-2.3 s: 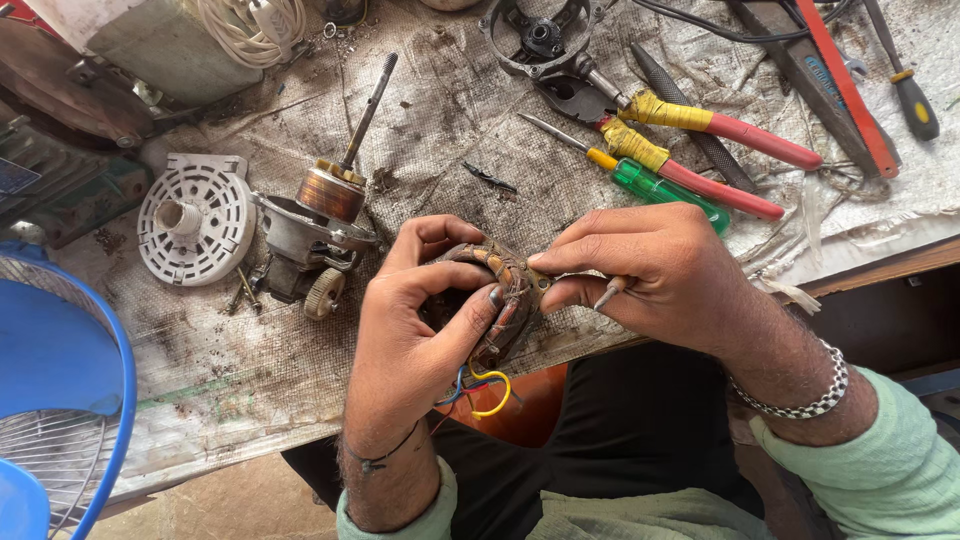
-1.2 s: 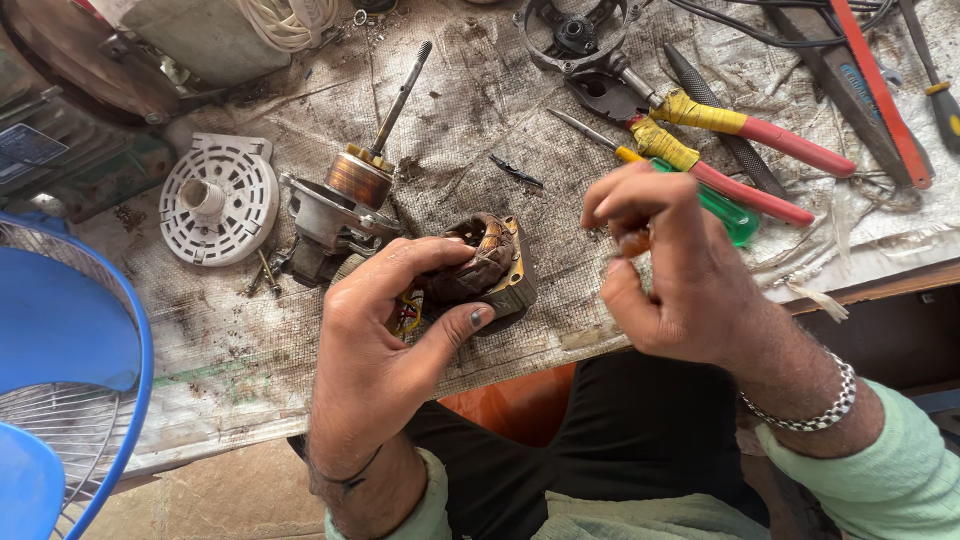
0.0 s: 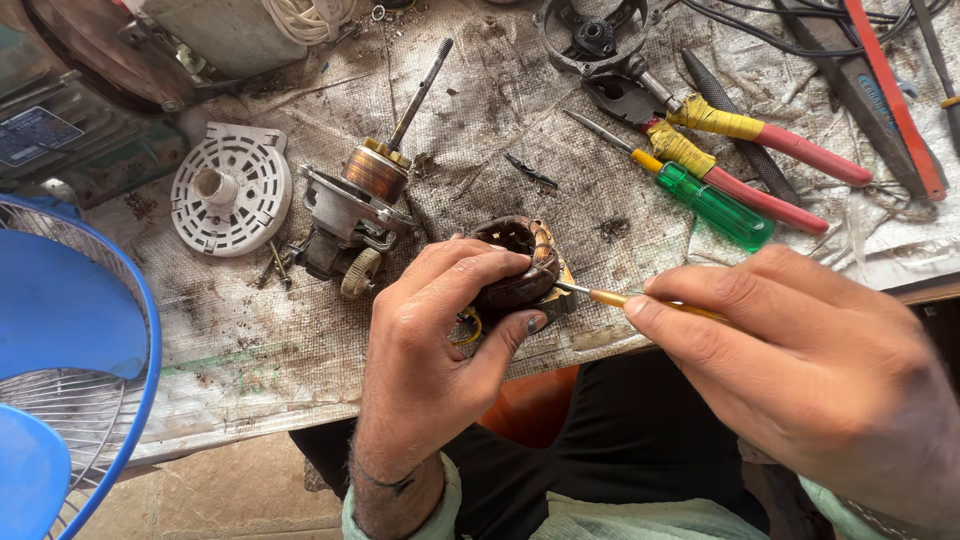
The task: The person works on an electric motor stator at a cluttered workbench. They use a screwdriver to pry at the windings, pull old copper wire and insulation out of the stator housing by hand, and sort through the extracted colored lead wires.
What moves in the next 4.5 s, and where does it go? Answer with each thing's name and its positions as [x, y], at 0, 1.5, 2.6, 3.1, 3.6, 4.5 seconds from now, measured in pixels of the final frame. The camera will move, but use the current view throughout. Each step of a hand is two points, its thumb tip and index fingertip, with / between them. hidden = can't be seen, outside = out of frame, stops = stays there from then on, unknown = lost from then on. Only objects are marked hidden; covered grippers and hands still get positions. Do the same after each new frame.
motor stator with copper windings and colored leads: [513, 270] [520, 267] [496, 261] [499, 264] [507, 274] [522, 265]
small orange-handled screwdriver: [636, 303] [601, 278] [632, 273] [594, 232] [571, 249] [624, 249]
left hand: [538, 320]/[523, 261] [570, 307]/[511, 265] [546, 302]/[488, 238] [543, 304]/[491, 239] [536, 322]/[499, 257] [557, 300]/[503, 259]
right hand: [672, 339]/[643, 298] [650, 322]/[603, 284] [655, 303]/[640, 241] [614, 251]/[600, 209] [599, 257]/[564, 238] [581, 301]/[620, 246]

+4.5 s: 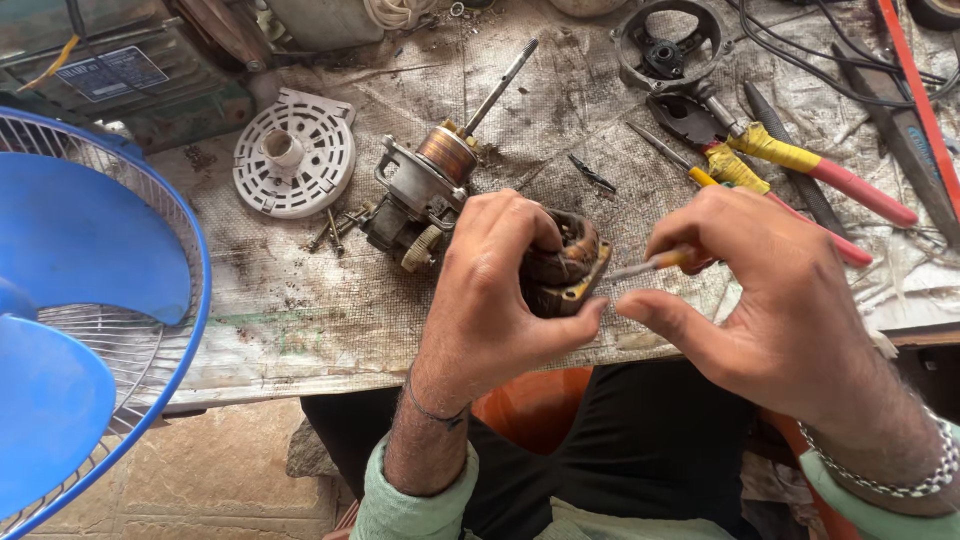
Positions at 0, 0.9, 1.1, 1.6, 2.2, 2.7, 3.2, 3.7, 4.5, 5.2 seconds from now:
motor stator with copper windings and colored leads: [561, 264] [581, 276] [587, 271] [586, 267] [593, 271] [585, 266] [595, 272] [585, 269] stops
small orange-handled screwdriver: [667, 260] [666, 288] [672, 282] [670, 301] [699, 328] [645, 332] [697, 315] [754, 359] [690, 389] [693, 393]
left hand: [590, 303]/[545, 256] [636, 322]/[608, 283] [644, 309]/[616, 260] [618, 304]/[619, 249] [607, 296]/[603, 267] [593, 277]/[591, 264] [595, 276]/[591, 266] [575, 286]/[574, 274] [588, 285]/[583, 261] [634, 313]/[624, 279]
right hand: [620, 304]/[661, 256] [614, 284]/[625, 265] [622, 273]/[631, 249] [627, 287]/[634, 264] [648, 318]/[657, 283] [621, 304]/[637, 278] [671, 311]/[676, 249] [724, 353]/[736, 312] [706, 369]/[647, 296] [731, 376]/[661, 319]

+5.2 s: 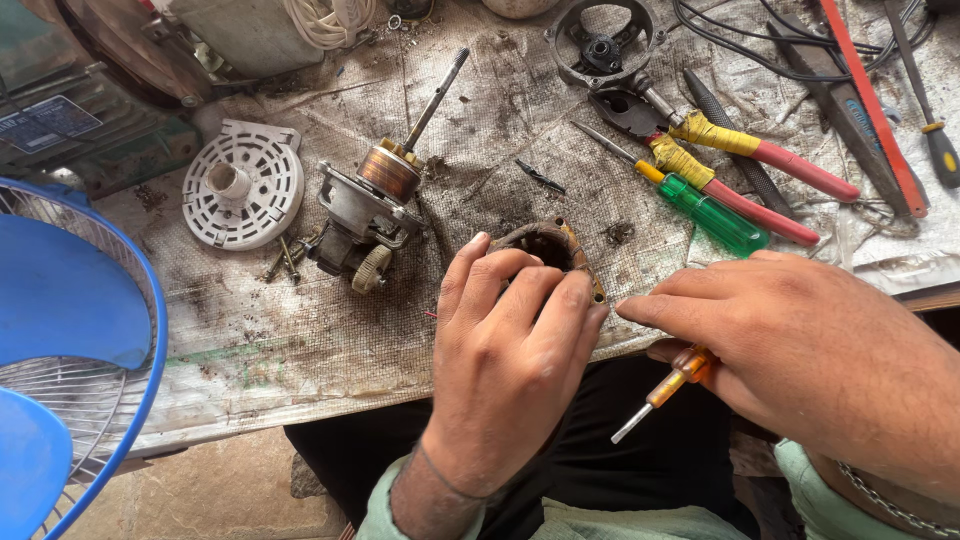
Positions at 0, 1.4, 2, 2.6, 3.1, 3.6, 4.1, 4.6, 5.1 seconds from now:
small orange-handled screwdriver: [672, 382] [599, 349] [591, 329] [594, 331] [600, 327] [604, 332] [592, 328] [597, 333] [620, 335]
left hand: [599, 311]/[584, 279] [548, 269]/[546, 257] [542, 277]/[540, 256] [547, 272]/[554, 270] [541, 268]/[543, 261] [537, 265]/[541, 256] [546, 272]/[546, 242] [561, 321]/[546, 294] [555, 320]/[543, 292]
right hand: [708, 362]/[635, 311] [641, 313]/[634, 309] [619, 306]/[614, 304] [632, 309]/[617, 299] [614, 306]/[613, 300] [623, 304]/[617, 293] [617, 306]/[608, 293] [620, 310]/[614, 296] [640, 314]/[603, 281]

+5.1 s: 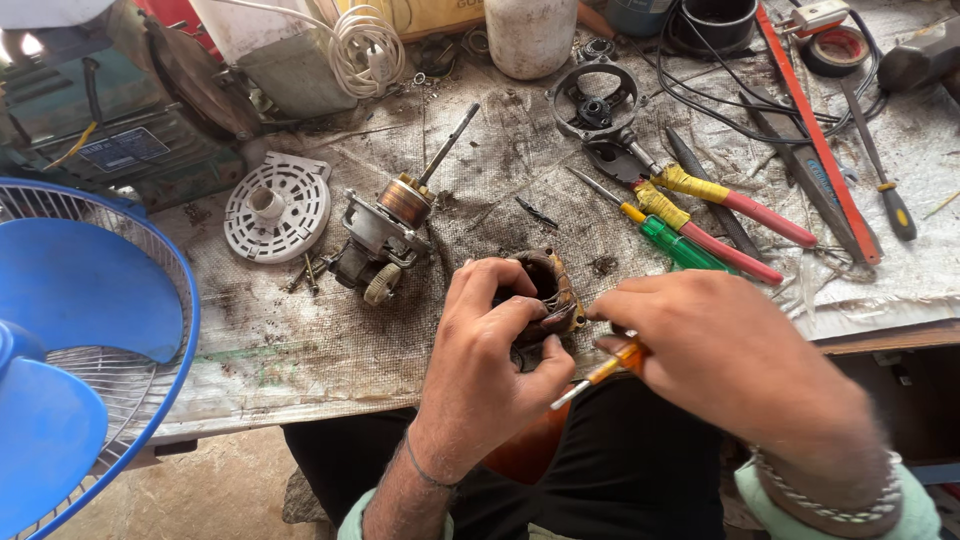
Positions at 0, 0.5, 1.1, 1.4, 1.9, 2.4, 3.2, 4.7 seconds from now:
small orange-handled screwdriver: [612, 364] [634, 316] [620, 332] [618, 334] [619, 322] [611, 338] [603, 313] [695, 289]
left hand: [550, 345]/[540, 318] [546, 343]/[541, 313] [547, 342]/[540, 327] [550, 344]/[543, 329] [556, 341]/[548, 331] [551, 344]/[545, 328] [555, 344]/[546, 325] [577, 347]/[556, 318]
right hand: [631, 346]/[598, 312] [651, 340]/[622, 296] [656, 360]/[635, 328] [658, 365]/[635, 330] [651, 341]/[613, 313] [655, 367]/[631, 328] [641, 326]/[613, 306] [629, 299]/[691, 305]

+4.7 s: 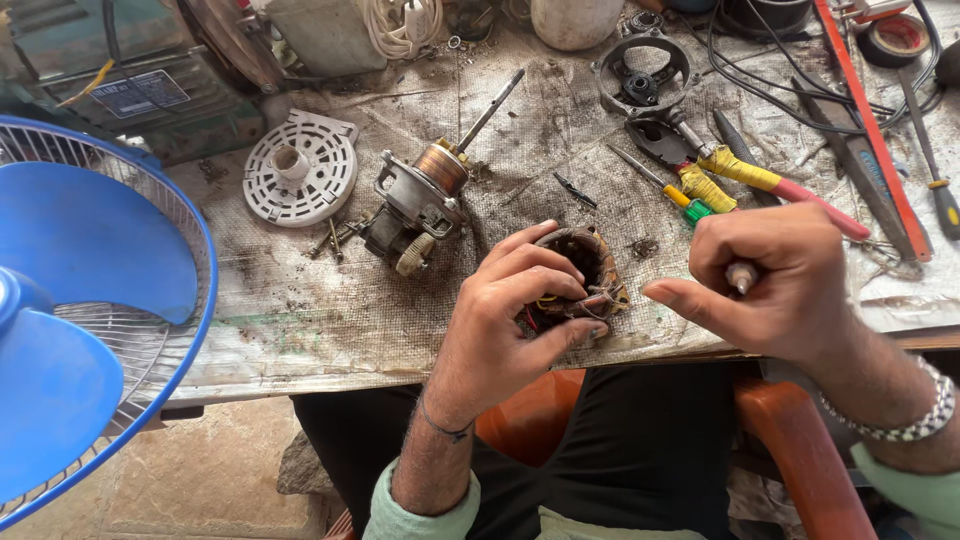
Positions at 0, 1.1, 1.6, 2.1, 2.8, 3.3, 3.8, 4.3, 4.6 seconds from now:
motor stator with copper windings and colored leads: [570, 276] [566, 279] [547, 274] [554, 284] [569, 284] [569, 284] [540, 278] stops
small orange-handled screwdriver: [741, 276] [678, 216] [653, 208] stops
left hand: [600, 331]/[581, 301] [550, 284]/[547, 275] [516, 259]/[513, 255] [527, 271]/[524, 270] [565, 286]/[562, 279] [551, 276]/[551, 272] [523, 285]/[523, 277] [543, 285]/[540, 271] [544, 282]/[544, 269]
right hand: [657, 286]/[721, 294] [659, 252]/[659, 199] [613, 306]/[602, 277] [638, 277]/[644, 266] [677, 257]/[683, 249] [665, 248]/[668, 239] [608, 300]/[633, 271] [603, 345]/[576, 333] [619, 319]/[599, 310]

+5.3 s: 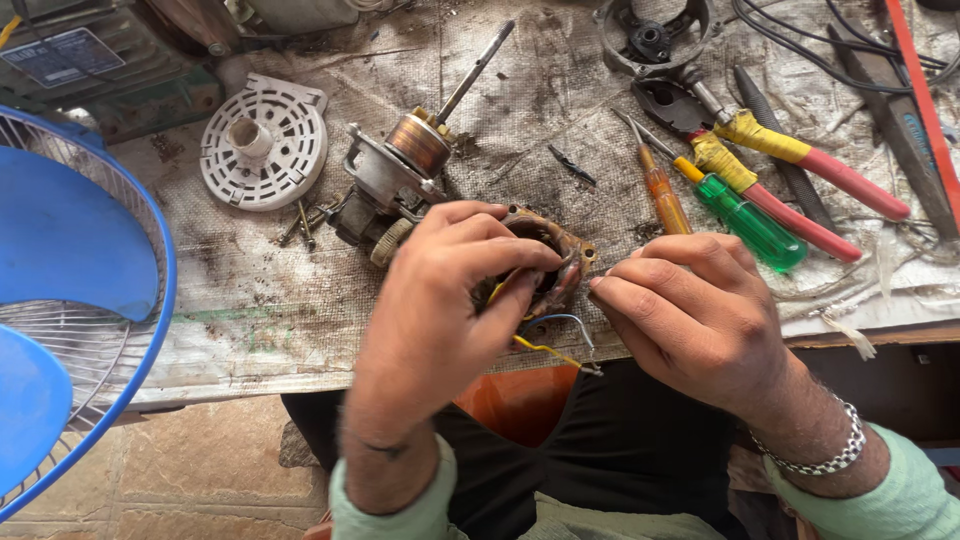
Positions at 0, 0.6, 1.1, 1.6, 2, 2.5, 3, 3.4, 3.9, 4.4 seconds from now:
rotor with shaft and gearbox: [399, 168] [400, 160] [409, 142] [412, 142] [412, 142] [412, 142] [412, 142] [412, 142] [413, 140] [359, 119]
left hand: [532, 279]/[549, 253] [512, 291]/[539, 289] [520, 288]/[532, 271] [537, 270]/[521, 271] [542, 260]/[530, 257] [587, 259]/[591, 238] [619, 326]/[640, 292] [450, 216]/[386, 101] [389, 221]/[355, 142] [370, 211]/[297, 124]
right hand: [607, 296]/[600, 285] [604, 287]/[607, 272] [599, 287]/[607, 270] [597, 290]/[604, 270] [595, 288]/[604, 267] [602, 283]/[620, 242] [640, 278]/[645, 259] [663, 230]/[722, 138] [652, 220]/[656, 165] [647, 229]/[639, 198]

